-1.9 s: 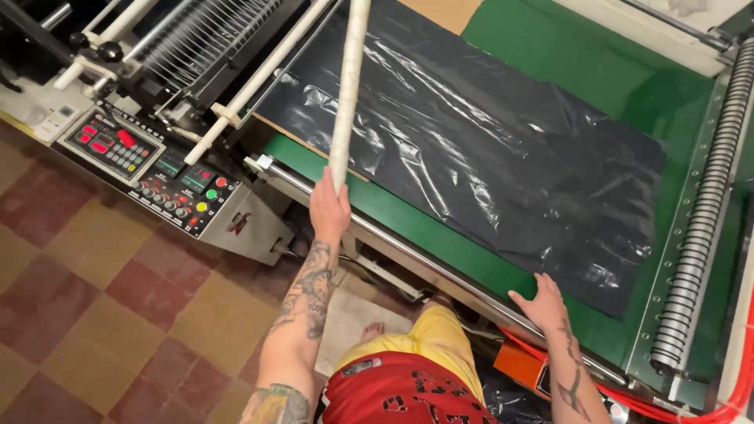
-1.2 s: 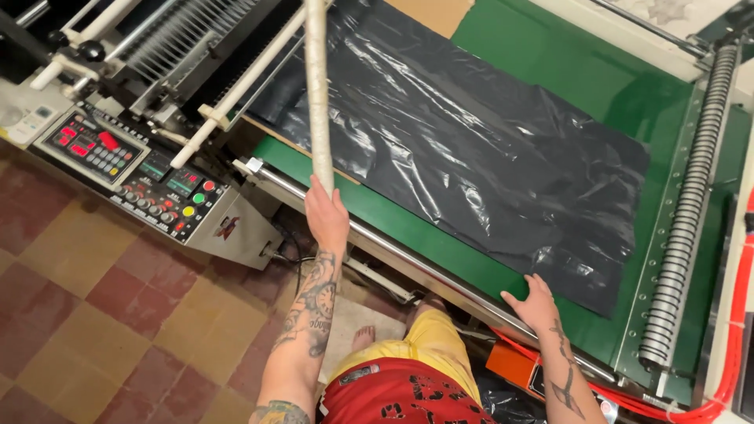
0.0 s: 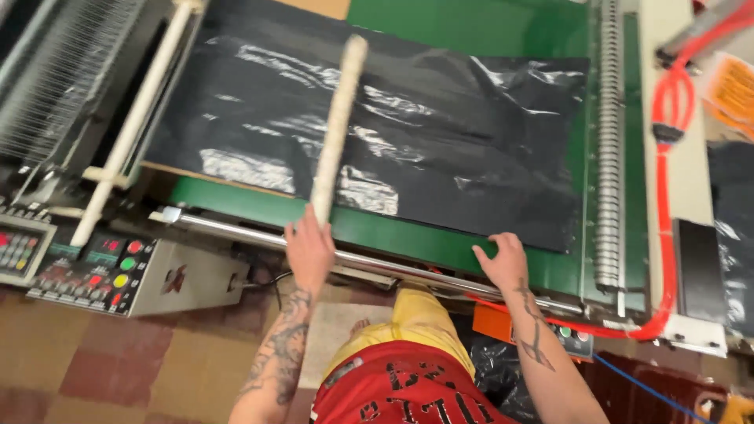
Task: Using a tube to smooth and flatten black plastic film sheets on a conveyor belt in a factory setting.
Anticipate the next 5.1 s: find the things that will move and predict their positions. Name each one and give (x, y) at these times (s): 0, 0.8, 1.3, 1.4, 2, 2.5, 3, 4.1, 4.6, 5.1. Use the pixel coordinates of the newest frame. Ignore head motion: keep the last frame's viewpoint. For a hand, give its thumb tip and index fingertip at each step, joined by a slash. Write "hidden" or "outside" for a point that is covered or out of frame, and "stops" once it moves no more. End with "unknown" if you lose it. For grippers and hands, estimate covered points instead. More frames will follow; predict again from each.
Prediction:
long white tube: (336, 135) (257, 127) (491, 197) (479, 184) (218, 130) (250, 135) (484, 197) (188, 141) (451, 213) (361, 145)
left hand: (328, 223)/(310, 206) (278, 211)/(255, 199) (439, 260)/(435, 233) (423, 255)/(418, 230) (257, 205)/(231, 195) (284, 213)/(257, 202) (441, 264)/(436, 235) (235, 205)/(204, 196) (428, 261)/(419, 235) (338, 227)/(325, 207)
right hand: (473, 248)/(488, 239) (464, 258)/(482, 240) (465, 256)/(484, 239) (470, 253)/(486, 239) (465, 262)/(486, 229) (461, 267)/(478, 235) (464, 266)/(484, 234) (469, 263)/(483, 231) (470, 263)/(485, 233) (472, 258)/(489, 233)

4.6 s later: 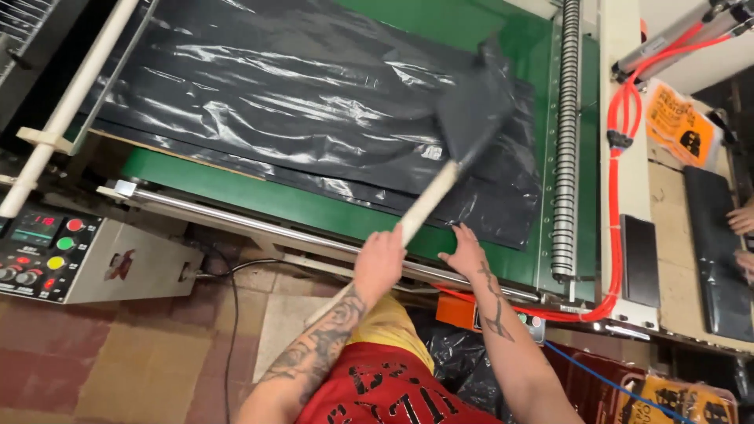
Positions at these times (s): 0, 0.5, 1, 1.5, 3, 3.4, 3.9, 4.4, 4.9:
long white tube: (426, 204) (341, 129) (190, 93) (354, 168) (234, 98) (456, 181) (245, 92) (168, 85) (312, 118)
left hand: (402, 250)/(394, 224) (313, 212)/(300, 190) (220, 201)/(193, 184) (332, 220)/(324, 201) (252, 194)/(228, 179) (419, 248)/(411, 225) (251, 195)/(231, 175) (216, 186)/(187, 172) (306, 217)/(289, 197)
right hand: (438, 255)/(453, 227) (441, 250)/(458, 227) (431, 250)/(458, 216) (427, 247)/(452, 217) (449, 264)/(459, 281) (455, 267)/(461, 282) unknown

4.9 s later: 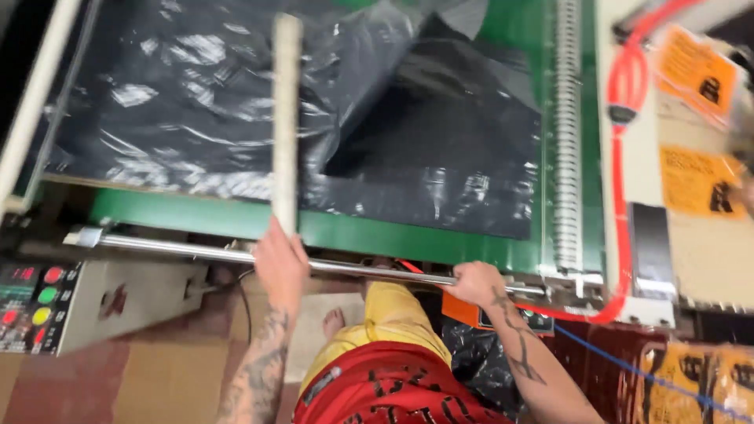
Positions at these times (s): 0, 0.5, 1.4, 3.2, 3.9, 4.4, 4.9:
long white tube: (285, 132) (436, 183) (110, 124) (315, 86) (444, 196) (244, 128) (174, 109)
left hand: (295, 235)/(274, 218) (409, 260)/(397, 228) (188, 221)/(151, 216) (318, 182)/(292, 166) (404, 266)/(398, 237) (273, 243)/(246, 226) (229, 209)/(198, 195)
right hand: (442, 290)/(459, 287) (440, 290)/(460, 286) (439, 287)/(464, 289) (493, 363)/(510, 357) (438, 294)/(459, 287) (440, 294)/(458, 287) (458, 296)/(486, 295)

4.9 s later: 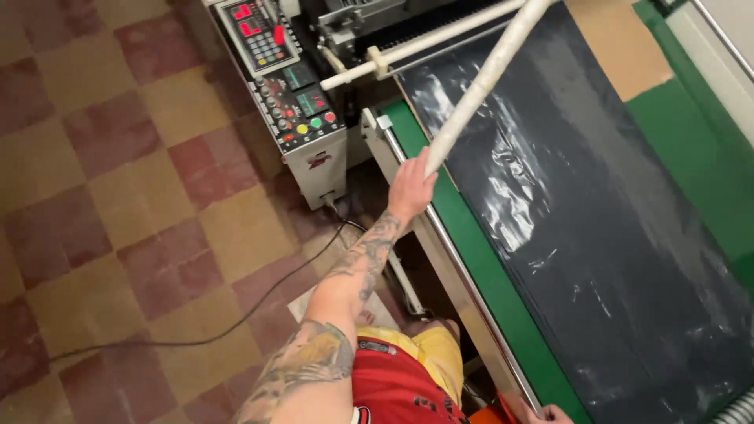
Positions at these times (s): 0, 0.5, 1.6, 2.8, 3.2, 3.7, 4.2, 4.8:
long white tube: (479, 90) (470, 63) (467, 87) (552, 287) (582, 329) hidden hidden (455, 48)
left hand: (437, 173)/(428, 148) (421, 165)/(409, 145) (421, 164)/(415, 143) (497, 304)/(510, 279) (488, 316)/(507, 295) unknown
right hand: (518, 396)/(544, 421) (521, 373)/(534, 388) (525, 371)/(538, 386) (503, 360)/(521, 391) (507, 360)/(525, 393) (548, 364)/(549, 385) (547, 327)/(568, 330) (532, 302)/(558, 305)

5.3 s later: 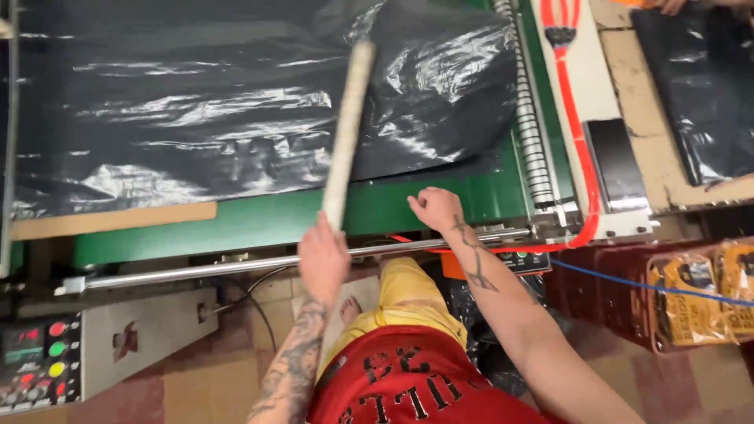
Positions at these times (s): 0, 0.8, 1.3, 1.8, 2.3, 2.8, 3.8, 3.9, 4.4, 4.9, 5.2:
long white tube: (346, 141) (153, 146) (89, 174) (381, 172) (263, 144) (59, 159) (339, 160) (268, 150) (97, 219) (171, 148) (382, 186)
left hand: (338, 235)/(320, 214) (224, 234)/(187, 226) (182, 244)/(147, 246) (376, 235)/(358, 211) (263, 242)/(239, 225) (169, 251)/(129, 251) (308, 244)/(294, 219) (259, 246)/(238, 225) (153, 251)/(118, 254) (222, 245)/(191, 235) (382, 236)/(363, 213)
right hand: (409, 200)/(424, 210) (415, 197)/(431, 176) (409, 204)/(423, 182) (409, 205)/(422, 183) (413, 199)/(422, 187) (405, 224)/(420, 185) (408, 203)/(421, 190) (407, 204)/(421, 187) (407, 222)/(421, 182) stops

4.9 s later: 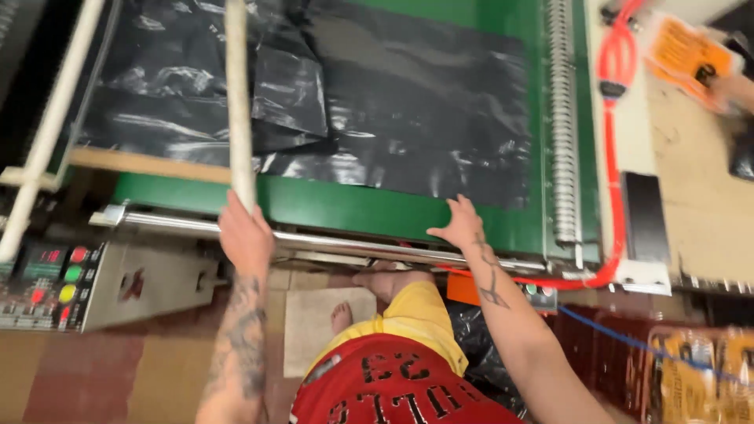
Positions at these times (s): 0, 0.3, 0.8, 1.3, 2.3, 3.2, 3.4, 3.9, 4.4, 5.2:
long white tube: (239, 108) (419, 188) (246, 97) (138, 125) (435, 167) (153, 122) (209, 114) (444, 162) (296, 103) (288, 119)
left hand: (259, 208)/(234, 192) (408, 234)/(395, 209) (265, 205)/(240, 188) (199, 196)/(166, 190) (398, 236)/(389, 210) (210, 198)/(176, 191) (242, 203)/(215, 190) (402, 235)/(394, 209) (289, 210)/(269, 192) (302, 210)/(278, 193)
right hand: (427, 231)/(449, 200) (427, 228)/(451, 199) (449, 204)/(465, 199) (431, 224)/(454, 198) (426, 226)/(447, 204) (429, 223)/(452, 197) (428, 222)/(449, 197) (428, 220)/(450, 198) (437, 214)/(458, 194) (427, 219)/(448, 196)

